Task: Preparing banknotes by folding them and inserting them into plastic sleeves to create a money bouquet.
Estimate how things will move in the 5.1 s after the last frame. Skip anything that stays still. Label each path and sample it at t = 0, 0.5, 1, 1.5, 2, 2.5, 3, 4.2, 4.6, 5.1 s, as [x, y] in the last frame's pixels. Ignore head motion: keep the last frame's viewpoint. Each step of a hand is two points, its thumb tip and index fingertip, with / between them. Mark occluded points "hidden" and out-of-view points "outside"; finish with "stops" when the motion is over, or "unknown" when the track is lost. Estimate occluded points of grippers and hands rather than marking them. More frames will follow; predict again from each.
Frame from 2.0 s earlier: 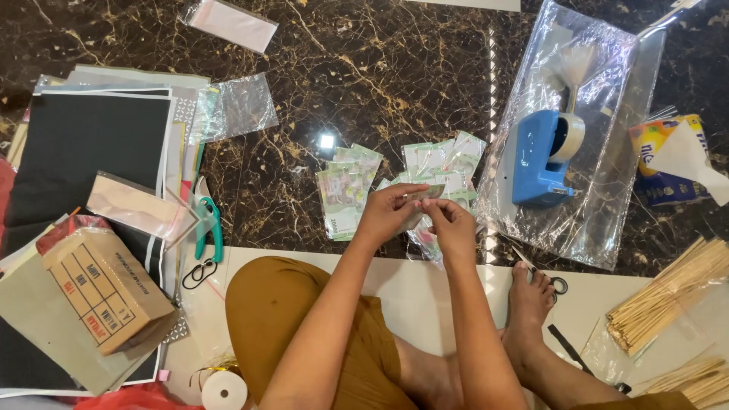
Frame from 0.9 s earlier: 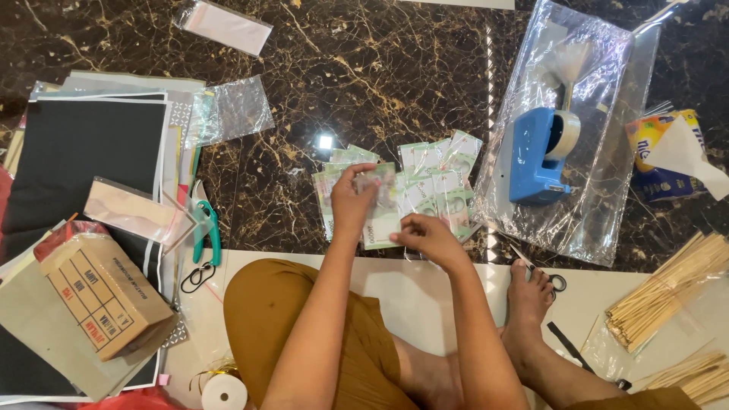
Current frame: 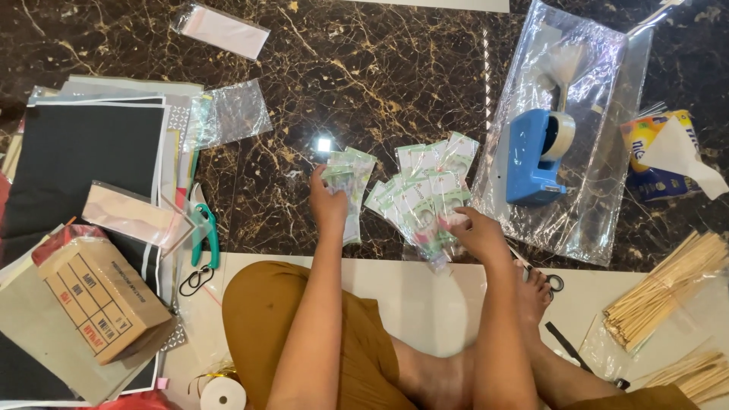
green banknote in clear sleeve: [452, 210] [452, 210] [444, 213] [440, 210] [444, 190] [456, 203] [434, 245] [432, 257] [429, 269] [430, 252]
left hand: [338, 195]/[324, 166] [338, 190]/[324, 165] [383, 203]/[393, 162] [413, 203]/[388, 153] [416, 211]/[412, 200] [428, 220]/[417, 218] [426, 215]/[425, 205] [418, 224]/[419, 214] [411, 229]/[415, 224] [420, 228]/[421, 214]
right hand: [450, 231]/[454, 215] [447, 229]/[472, 211] [454, 218]/[451, 205] [461, 215]/[454, 221] [452, 205]/[453, 215] [484, 186]/[486, 205] [446, 209]/[445, 203] [455, 228]/[454, 218] [457, 237]/[455, 231] [454, 240]/[455, 229]

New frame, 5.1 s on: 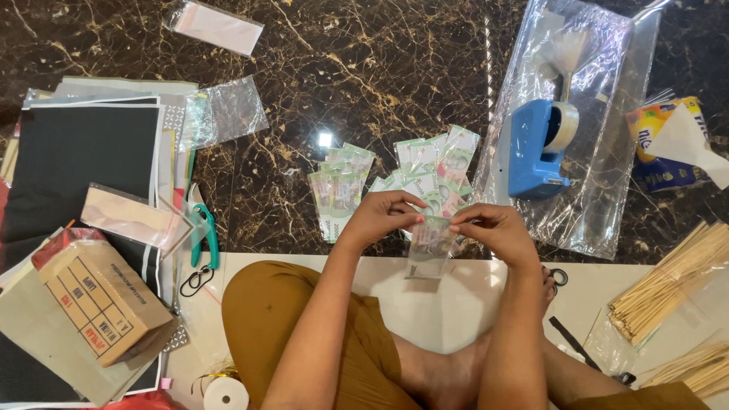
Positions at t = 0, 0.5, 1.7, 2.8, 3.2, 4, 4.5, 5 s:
green banknote in clear sleeve: [431, 246] [424, 246] [510, 234] [472, 253] [470, 266] [467, 275] [463, 274] [459, 273]
left hand: [420, 221]/[421, 206] [414, 225]/[418, 219] [514, 194]/[521, 197] [452, 214]/[472, 201] [467, 231]/[478, 206] [446, 246]/[466, 233] [440, 250]/[460, 228] [435, 247]/[452, 226]
right hand: [456, 233]/[456, 221] [430, 236]/[429, 225] [551, 197]/[554, 191] [503, 207]/[494, 199] [500, 218]/[492, 209] [482, 233]/[491, 210] [537, 160]/[540, 161] [548, 165]/[548, 164]

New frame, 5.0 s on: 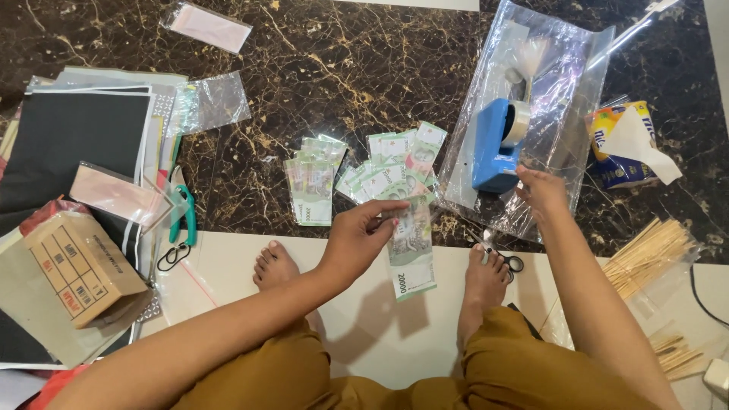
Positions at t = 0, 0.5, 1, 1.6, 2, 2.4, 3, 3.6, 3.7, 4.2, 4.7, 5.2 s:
green banknote in clear sleeve: [411, 248] [416, 247] [414, 238] [411, 231] [411, 231] [407, 230] [405, 228] [363, 225] [357, 226] [324, 183] [318, 180] [318, 180]
green banknote in clear sleeve: hidden hidden hidden hidden hidden hidden hidden [405, 198] [405, 198] [405, 198] [396, 210] [434, 227]
left hand: [390, 224]/[405, 205] [392, 222]/[406, 203] [387, 219]/[399, 197] [389, 214]/[398, 190] [392, 216]/[401, 192] [397, 218]/[406, 193] [395, 217]/[405, 193] [340, 216]/[340, 189] [336, 216]/[333, 189] [329, 218]/[321, 194] [330, 218]/[325, 193] [390, 254]/[416, 251]
right hand: [520, 170]/[521, 170] [509, 178]/[511, 182] [502, 192]/[500, 188] [418, 210]/[437, 159] [414, 214]/[435, 167] [412, 212]/[433, 173] [408, 209]/[424, 181] [387, 259]/[388, 259] [385, 256]/[385, 255] [348, 219]/[357, 208] [405, 212]/[412, 195] [460, 209]/[455, 207]

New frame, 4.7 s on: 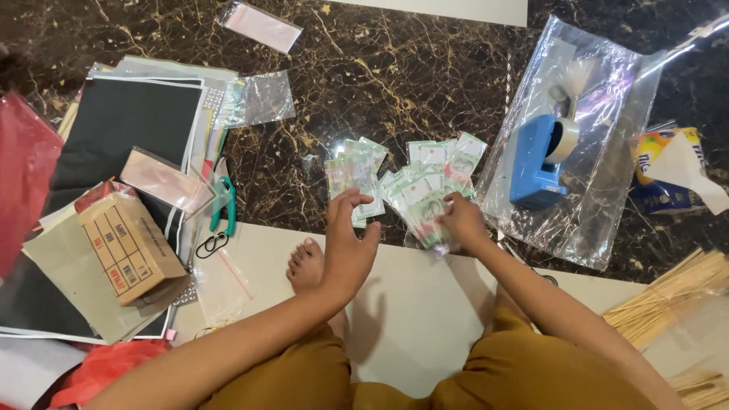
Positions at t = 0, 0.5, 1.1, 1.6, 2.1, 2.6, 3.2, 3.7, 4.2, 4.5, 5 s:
green banknote in clear sleeve: [433, 219] [499, 240] [488, 219] [510, 218] [526, 260] [514, 292] [506, 299] [509, 285] [514, 294] [511, 295] [517, 303]
left hand: [375, 223]/[372, 198] [436, 263]/[458, 262] [453, 256]/[455, 245] [448, 270]/[452, 262] [464, 298]/[465, 275] [457, 254]/[456, 242] [454, 251]/[461, 244] [454, 243]/[455, 234] [455, 245]/[462, 236] [451, 249]/[459, 240] [451, 255]/[461, 247]
right hand: [438, 222]/[446, 205] [511, 223]/[507, 221] [493, 262]/[459, 255] [488, 265]/[460, 249] [527, 228]/[515, 202] [509, 245]/[499, 208] [504, 256]/[496, 241] [513, 245]/[508, 231] [515, 248]/[509, 236] [518, 249]/[511, 238] [528, 261]/[516, 254]

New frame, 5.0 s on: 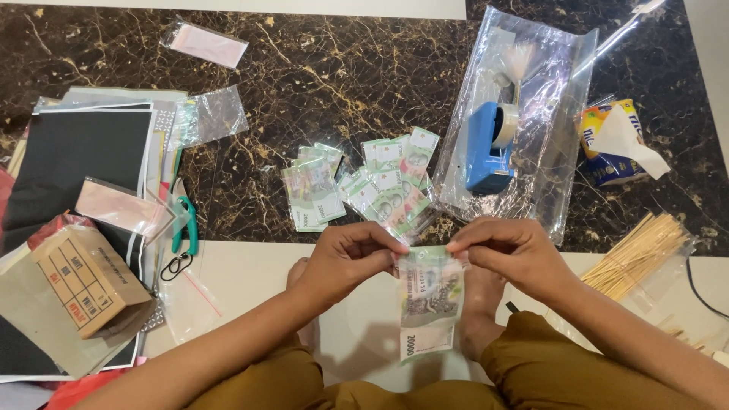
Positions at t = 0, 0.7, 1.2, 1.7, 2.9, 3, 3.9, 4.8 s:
green banknote in clear sleeve: [429, 301] [427, 292] [424, 269] [416, 287] [422, 253] [422, 253] [427, 262] [418, 265]
left hand: [393, 258]/[402, 249] [408, 263]/[406, 250] [406, 249]/[409, 243] [417, 272]/[420, 268] [402, 255]/[416, 253] [401, 253]/[416, 249] [408, 262]/[422, 260] [392, 251]/[413, 252]
right hand: [468, 254]/[456, 249] [462, 264]/[458, 256] [457, 250]/[452, 225] [432, 276]/[433, 270] [461, 239]/[448, 241] [461, 240]/[448, 241] [448, 251]/[442, 252] [448, 249]/[441, 245]

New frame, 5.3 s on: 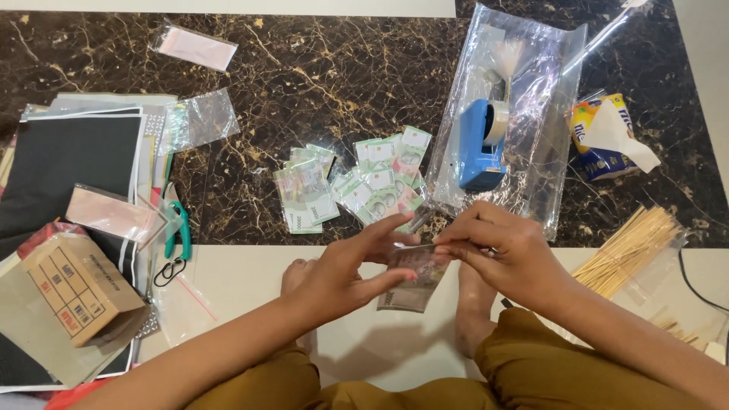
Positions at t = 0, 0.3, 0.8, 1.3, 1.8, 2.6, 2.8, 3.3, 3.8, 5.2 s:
green banknote in clear sleeve: [412, 277] [406, 283] [412, 282] [413, 279] [401, 267] [392, 265] [393, 266] [394, 266] [392, 256] [384, 237]
left hand: [409, 275]/[410, 214] [395, 256]/[407, 243] [394, 248]/[396, 227] [390, 245]/[406, 230] [377, 240]/[391, 220] [367, 241]/[382, 219] [368, 242]/[383, 221] [370, 242]/[382, 222] [365, 236]/[377, 212] [366, 225]/[380, 204]
right hand: [446, 244]/[440, 242] [441, 247]/[439, 234] [444, 247]/[450, 243] [448, 240]/[446, 233] [497, 174]/[510, 158] [503, 165]/[505, 162] [501, 176]/[501, 178] [495, 179]/[498, 181] [487, 190]/[487, 188] [387, 217]/[404, 162]

